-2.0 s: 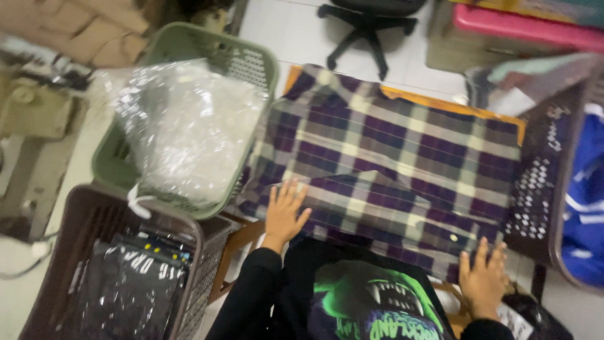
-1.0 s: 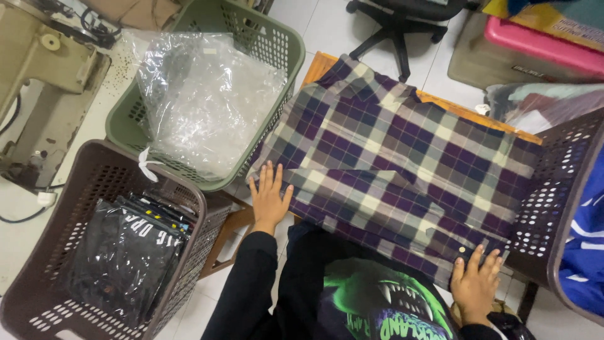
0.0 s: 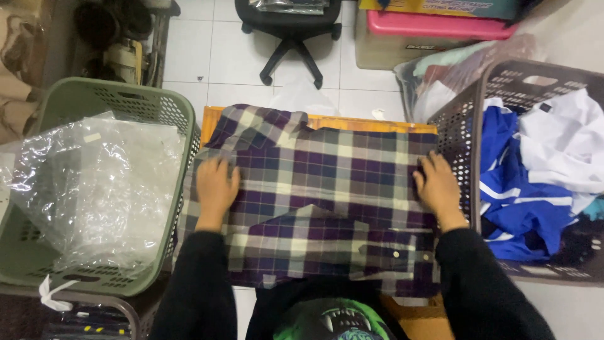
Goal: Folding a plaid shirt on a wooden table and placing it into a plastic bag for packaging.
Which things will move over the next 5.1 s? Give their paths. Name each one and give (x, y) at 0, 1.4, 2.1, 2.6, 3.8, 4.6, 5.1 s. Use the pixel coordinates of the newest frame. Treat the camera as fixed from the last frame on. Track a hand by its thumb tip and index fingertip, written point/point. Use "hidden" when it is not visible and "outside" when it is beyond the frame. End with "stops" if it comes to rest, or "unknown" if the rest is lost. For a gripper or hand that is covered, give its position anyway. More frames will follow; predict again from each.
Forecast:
purple plaid shirt: (316, 198) (309, 207) (303, 235) (312, 234) (301, 233) (307, 230) (293, 228)
left hand: (238, 169)/(227, 159) (203, 163)/(178, 143) (203, 244)/(197, 228) (272, 183)/(242, 162) outside (240, 221)/(225, 197) (225, 208)/(212, 200)
right hand: (416, 173)/(421, 159) (461, 200)/(439, 187) (433, 272)/(418, 250) (375, 234)/(387, 209) (367, 229)/(381, 204) (374, 220)/(383, 199) (383, 215)/(396, 195)

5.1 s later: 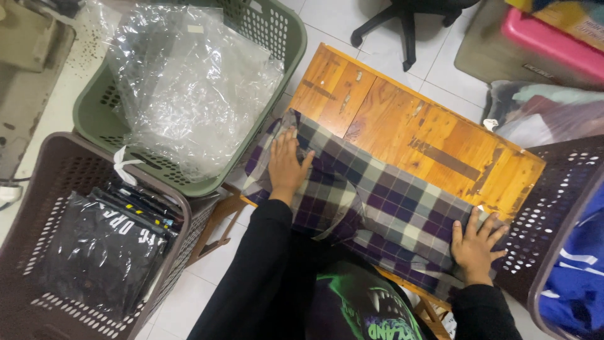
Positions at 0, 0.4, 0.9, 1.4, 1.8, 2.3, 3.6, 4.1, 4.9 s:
purple plaid shirt: (363, 198) (372, 187) (374, 188) (374, 193) (390, 196) (389, 197) (389, 191) (389, 194) (379, 193)
left hand: (312, 152)/(298, 138) (312, 121)/(303, 98) (277, 231)/(262, 208) (296, 238)/(289, 249) (337, 178)/(349, 192) (357, 173)/(351, 178) (316, 130)/(313, 125) (312, 117)/(313, 114) (363, 188)/(374, 164)
right hand: (457, 224)/(476, 209) (457, 207)/(481, 194) (378, 237)/(385, 219) (342, 243)/(338, 242) (340, 240)/(344, 220) (415, 242)/(407, 222) (480, 269)/(484, 267) (511, 266)/(513, 266) (469, 257)/(473, 270)

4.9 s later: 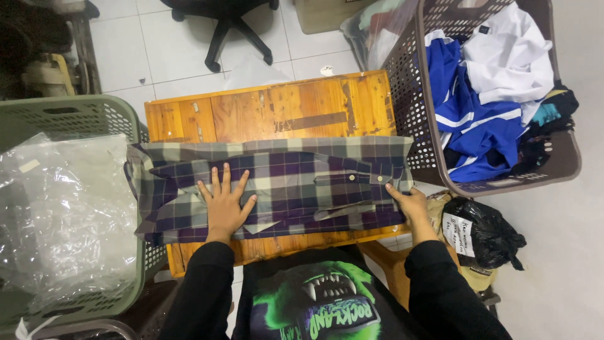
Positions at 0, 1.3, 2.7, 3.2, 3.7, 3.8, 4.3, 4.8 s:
purple plaid shirt: (276, 189) (302, 187) (308, 187) (281, 183) (273, 182) (269, 183) (259, 180) (260, 172)
left hand: (255, 196)/(248, 171) (342, 182)/(342, 176) (340, 218)/(341, 190) (312, 180)/(310, 157) (247, 186)/(232, 170) (238, 188)/(222, 172) (244, 180)/(227, 155) (250, 161)/(222, 134)
right hand: (382, 184)/(398, 189) (361, 202)/(369, 185) (383, 197)/(391, 191) (302, 208)/(312, 178) (289, 196)/(295, 172) (289, 196)/(295, 172) (283, 187)/(289, 160) (270, 162)/(281, 134)

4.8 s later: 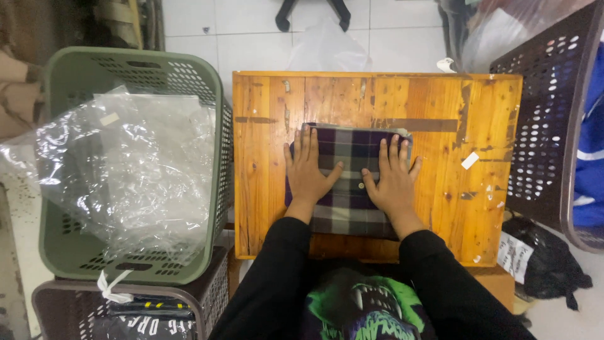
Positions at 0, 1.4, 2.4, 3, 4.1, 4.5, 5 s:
purple plaid shirt: (351, 179) (350, 184) (391, 164) (361, 175) (382, 183) (387, 176) (373, 179)
left hand: (341, 165)/(318, 129) (309, 164)/(299, 139) (316, 187)/(338, 181) (326, 221)/(319, 213) (346, 244)/(328, 221) (348, 252)/(341, 226) (182, 217)/(176, 208)
right hand: (364, 171)/(383, 141) (390, 163)/(405, 141) (382, 250)/(374, 242) (413, 191)/(421, 186) (401, 230)/(423, 206) (373, 236)/(369, 210) (328, 222)/(334, 202)

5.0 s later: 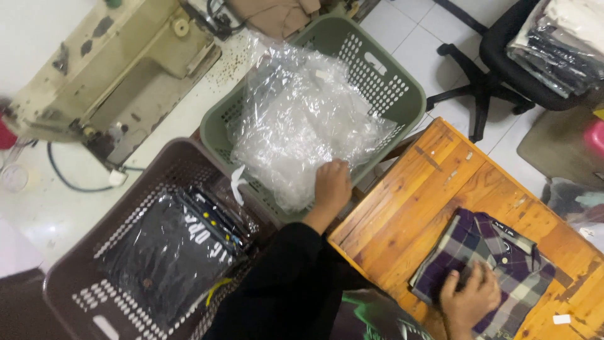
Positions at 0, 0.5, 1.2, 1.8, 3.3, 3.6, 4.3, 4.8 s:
clear plastic bag: hidden hidden (332, 110) (376, 146) (369, 125) (377, 137) (435, 154) (442, 201)
clear plastic bag with sticker: (297, 113) (287, 99) (260, 77) (256, 83) (274, 88) (293, 101) (299, 118) (312, 123)
left hand: (345, 180)/(347, 170) (291, 141)/(292, 134) (251, 128)/(238, 120) (258, 128)/(249, 119) (289, 131)/(278, 110) (298, 150)/(287, 125) (303, 147)/(291, 133) (358, 172)/(328, 146)
right hand: (455, 273)/(476, 263) (407, 219)/(420, 205) (326, 155)/(327, 150) (424, 163)/(428, 150) (383, 141)/(383, 135) (394, 157)/(399, 146) (464, 208)/(467, 196) (471, 269)/(480, 269)

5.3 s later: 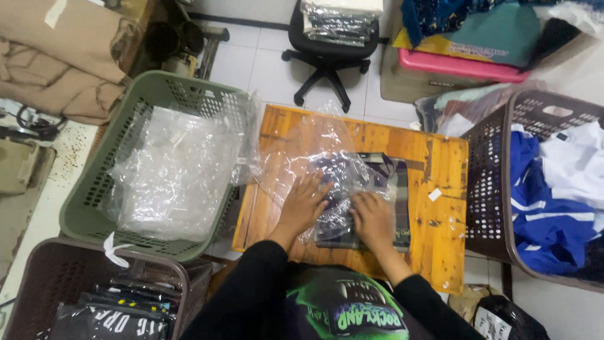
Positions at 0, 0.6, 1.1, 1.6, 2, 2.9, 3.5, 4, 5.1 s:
purple plaid shirt: (363, 200) (363, 200) (363, 200) (363, 200) (363, 200) (363, 200) (363, 200) (363, 200) (430, 262)
clear plastic bag: (321, 175) (324, 196) (321, 197) (326, 199) (323, 200) (321, 195) (323, 197) (319, 171) (341, 173)
left hand: (327, 203)/(335, 185) (325, 204)/(328, 186) (325, 202)/(324, 182) (323, 201)/(323, 181) (323, 200)/(322, 181) (321, 210)/(322, 187) (323, 202)/(320, 181) (346, 213)/(350, 202) (377, 204)/(382, 192)
right hand: (354, 209)/(354, 197) (365, 242)/(363, 243) (353, 245)/(357, 229) (337, 261)/(338, 262) (347, 266)/(348, 256) (381, 221)/(365, 210) (404, 219)/(401, 218) (411, 204)/(431, 174) (449, 278)/(449, 272)

